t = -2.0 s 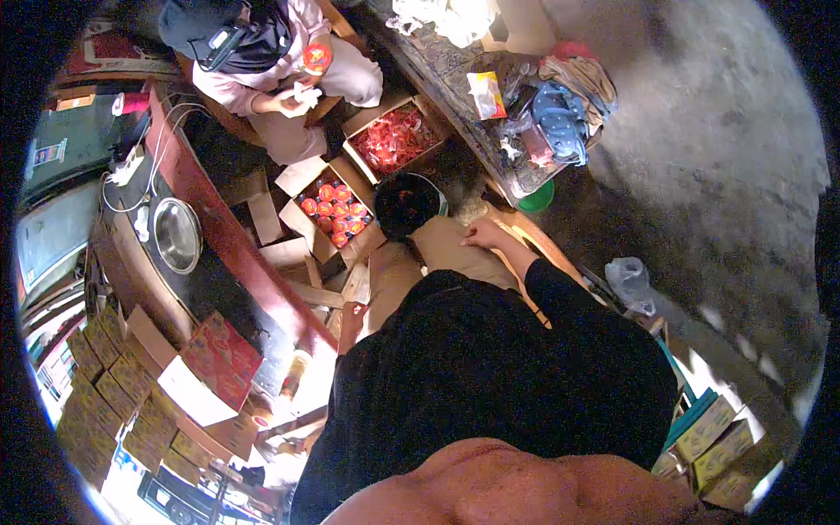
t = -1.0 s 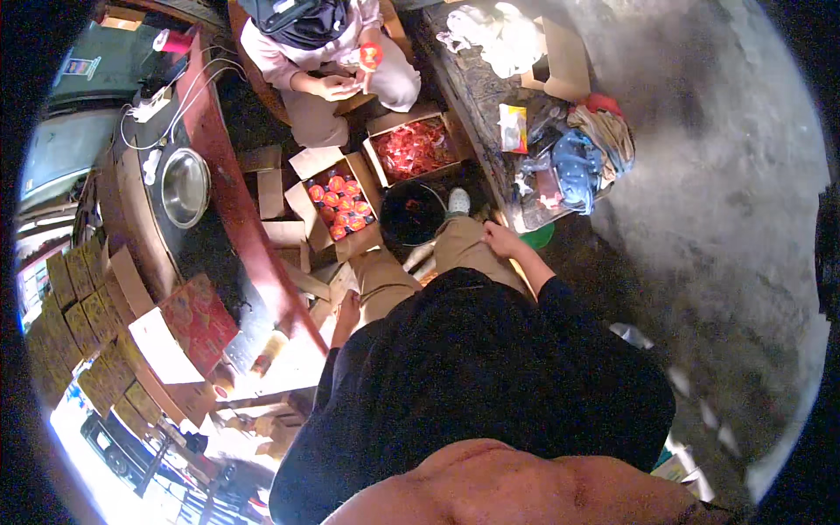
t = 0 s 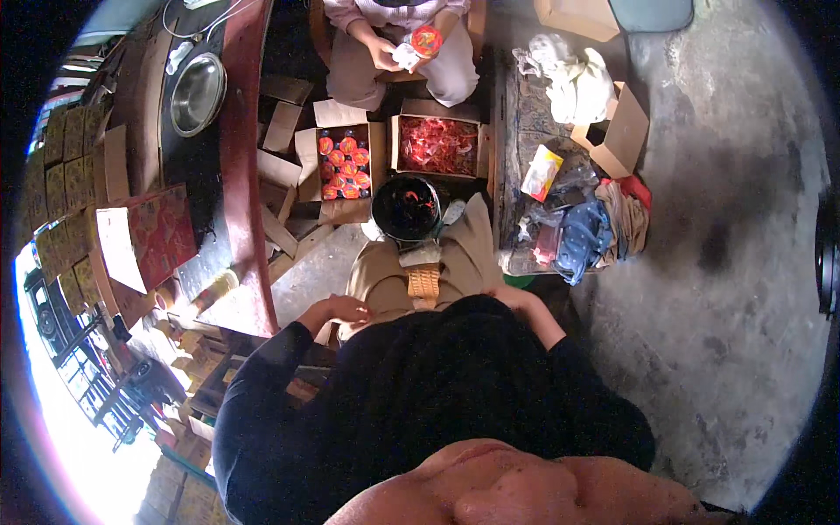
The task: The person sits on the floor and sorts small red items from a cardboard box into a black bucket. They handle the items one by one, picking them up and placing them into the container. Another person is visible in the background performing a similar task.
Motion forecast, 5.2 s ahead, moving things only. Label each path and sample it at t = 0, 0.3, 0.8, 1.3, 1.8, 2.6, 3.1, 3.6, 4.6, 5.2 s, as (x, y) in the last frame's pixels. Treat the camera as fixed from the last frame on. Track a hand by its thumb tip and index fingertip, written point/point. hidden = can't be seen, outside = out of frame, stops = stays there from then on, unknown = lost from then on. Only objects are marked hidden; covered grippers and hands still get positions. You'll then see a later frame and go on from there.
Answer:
small knife with white rag: hidden hidden hidden hidden (527, 220) (527, 220) (530, 211) (488, 204) (467, 185) (468, 186)
curled red lid scrap: (411, 197) (411, 197) (407, 193) (408, 193) (408, 203) (407, 211) (407, 211) (407, 211) (403, 186) (405, 176)
left hand: (368, 320)/(368, 315) (372, 330)/(371, 322) (387, 215)/(391, 211) (386, 194)/(387, 190) (386, 197)/(386, 191) (349, 203)/(348, 196) (333, 194)/(331, 188) (350, 166)/(346, 161) (412, 180)/(409, 174) (416, 159)/(414, 152)
right hand: (479, 303)/(478, 302) (461, 317)/(460, 319) (431, 218)/(431, 215) (422, 208)/(424, 203) (420, 213)/(424, 201) (539, 193)/(541, 193) (534, 200)/(543, 202) (503, 177)/(502, 173) (475, 171)/(480, 168) (474, 170)/(478, 166)

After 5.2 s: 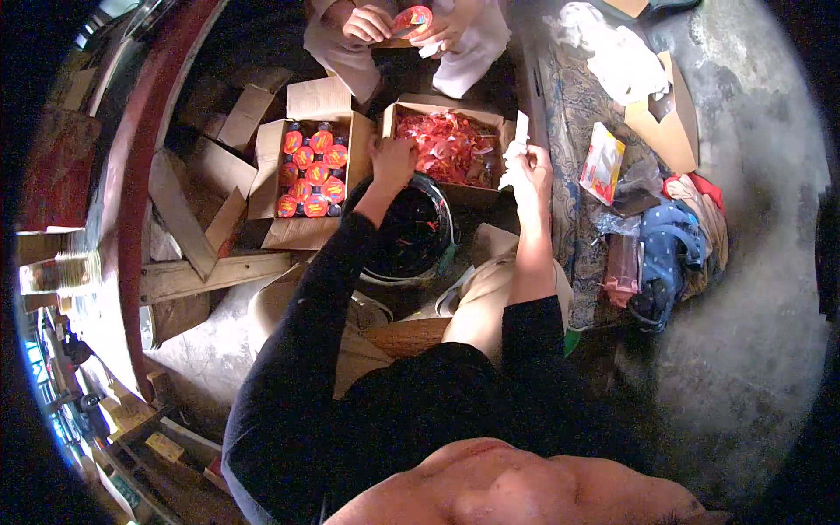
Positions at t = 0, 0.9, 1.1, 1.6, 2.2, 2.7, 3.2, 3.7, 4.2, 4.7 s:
small knife with white rag: (517, 146) (510, 148) (506, 143) (505, 145) (487, 157) (422, 191) (413, 201) (401, 170) (392, 178) (377, 184)
plastic drink cup with red lid: (315, 206) (315, 206) (315, 206) (319, 199) (306, 180) (325, 196) (349, 205) (324, 198) (351, 187) (361, 192)
left hand: (416, 156)/(414, 148) (328, 209)/(319, 205) (332, 213)/(323, 210) (339, 208)/(329, 206) (323, 183)/(307, 179) (329, 183)/(301, 164) (364, 182)/(354, 166) (372, 184)/(359, 157) (392, 195)/(374, 163) (392, 198)/(385, 174)
right hand: (513, 148)/(517, 148) (518, 152)/(521, 153) (518, 152)/(520, 153) (514, 154)/(520, 151) (489, 163)/(496, 162) (424, 190)/(424, 184) (421, 199)/(417, 189) (416, 169)/(417, 160) (412, 176)/(407, 171) (402, 184)/(395, 178)

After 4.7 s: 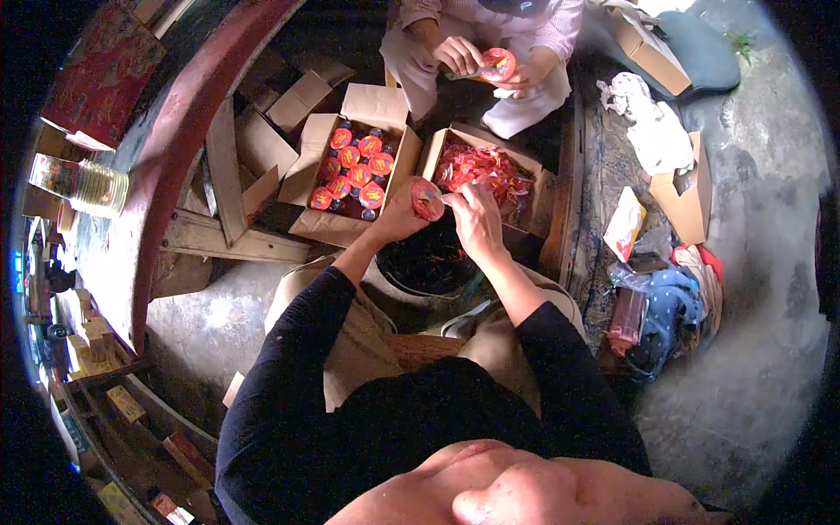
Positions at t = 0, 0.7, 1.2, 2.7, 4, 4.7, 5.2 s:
small knife with white rag: (446, 198) (468, 199) (478, 195) (443, 227) (469, 216) stops
plastic drink cup with red lid: (425, 202) (420, 208) (426, 212) (423, 225) (411, 241) (395, 237) (406, 225)
left hand: (434, 217)/(431, 193) (434, 222)/(427, 197) (431, 231)/(432, 203) (432, 238)/(424, 214) (429, 251)/(404, 235) (408, 247)/(404, 227) (418, 241)/(419, 211)
right hand: (454, 205)/(449, 198) (477, 203)/(473, 199) (480, 196)/(482, 193) (452, 233)/(448, 233) (481, 217)/(479, 219) (474, 217)/(476, 217) (481, 219)/(476, 213)

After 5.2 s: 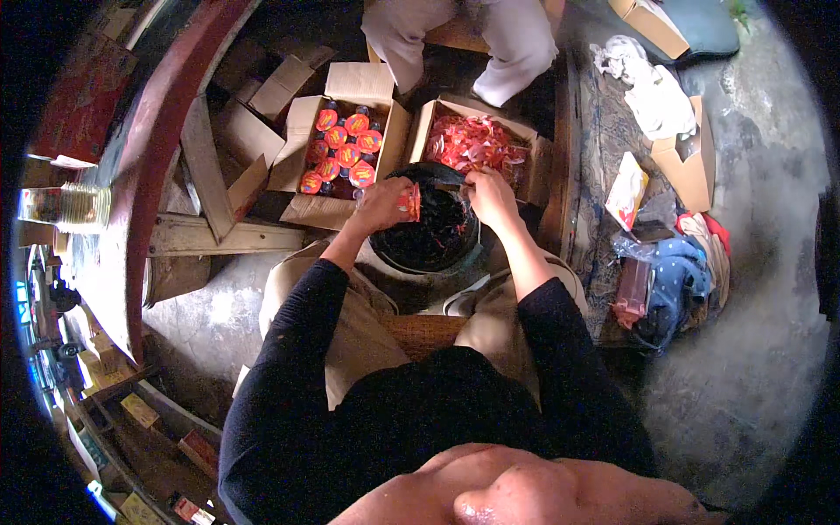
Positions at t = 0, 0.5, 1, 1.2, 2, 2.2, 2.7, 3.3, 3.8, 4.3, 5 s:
small knife with white rag: (459, 188) (455, 192) (440, 195) (439, 195) (438, 190) (439, 184) (433, 189) (435, 186) stops
plastic drink cup with red lid: (396, 202) (409, 191) (393, 200) (391, 205) (401, 202) (404, 196) (397, 202) (399, 193) (407, 183) (405, 194) (405, 198)
left hand: (410, 217)/(409, 187) (422, 206)/(410, 176) (412, 208)/(415, 190) (409, 212)/(419, 195) (421, 213)/(424, 192) (422, 207)/(425, 184) (419, 211)/(424, 190) (421, 204)/(424, 186) (425, 196)/(421, 174) (425, 207)/(425, 184) (426, 207)/(425, 190)
right hand: (475, 190)/(469, 185) (463, 196)/(463, 191) (452, 202)/(444, 195) (452, 203)/(446, 198) (446, 196)/(444, 194) (452, 191)/(449, 189) (444, 195)/(439, 191) (449, 192)/(448, 189) stops

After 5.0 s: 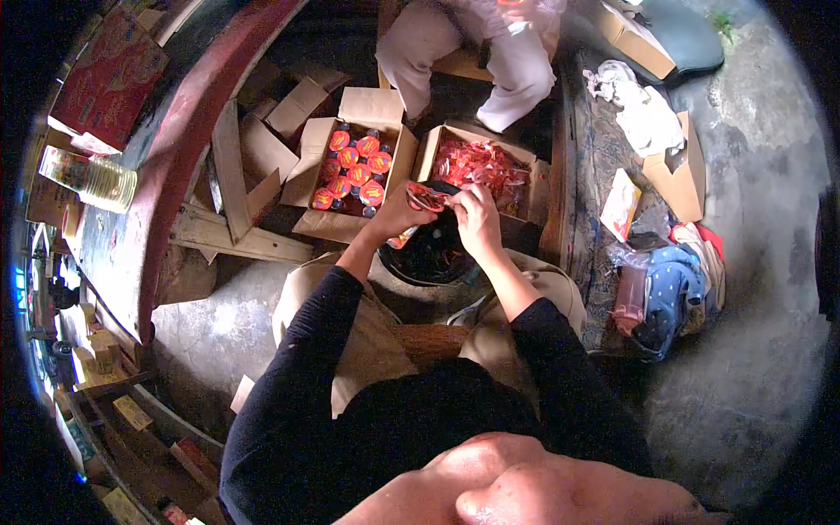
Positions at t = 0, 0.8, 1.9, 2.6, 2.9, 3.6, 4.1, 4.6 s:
small knife with white rag: (448, 198) (445, 198) (442, 203) (442, 204) (448, 203) (448, 203) (446, 202) (483, 173)
plastic drink cup with red lid: (416, 210) (413, 208) (412, 206) (411, 214) (418, 209) (417, 210) (416, 212) (450, 178)
left hand: (435, 218)/(434, 204) (430, 214)/(428, 196) (431, 215)/(428, 198) (426, 216)/(430, 206) (437, 211)/(434, 194) (432, 215)/(433, 203) (428, 212)/(435, 201) (467, 173)/(465, 160)
right hand: (456, 205)/(456, 202) (456, 204)/(456, 202) (454, 208)/(451, 206) (453, 209)/(452, 209) (462, 208)/(459, 204) (458, 207)/(458, 204) (461, 207)/(459, 206) (493, 175)/(495, 173)

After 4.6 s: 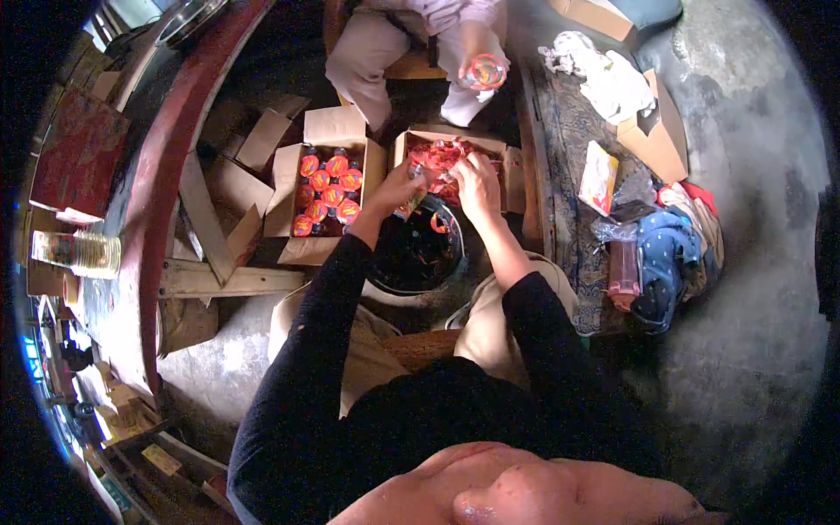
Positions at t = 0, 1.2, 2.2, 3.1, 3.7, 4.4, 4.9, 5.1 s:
small knife with white rag: (448, 175) (594, 243) (594, 252) stops
plastic drink cup with red lid: (416, 185) (379, 227) (360, 232) (356, 240) (357, 245) (362, 243) (380, 211) (390, 192)
left hand: (432, 177)/(429, 164) (394, 245)/(384, 209) (376, 242)/(356, 216) (370, 251)/(349, 226) (373, 257)/(353, 230) (377, 255)/(359, 232) (395, 230)/(380, 195) (403, 211)/(390, 176)
right hand: (457, 175)/(458, 173) (597, 245)/(602, 242) (568, 363)/(569, 363) (549, 350)/(550, 352) (543, 348)/(543, 351) (544, 354)/(544, 358) (568, 379)/(568, 383) (588, 388)/(588, 389)

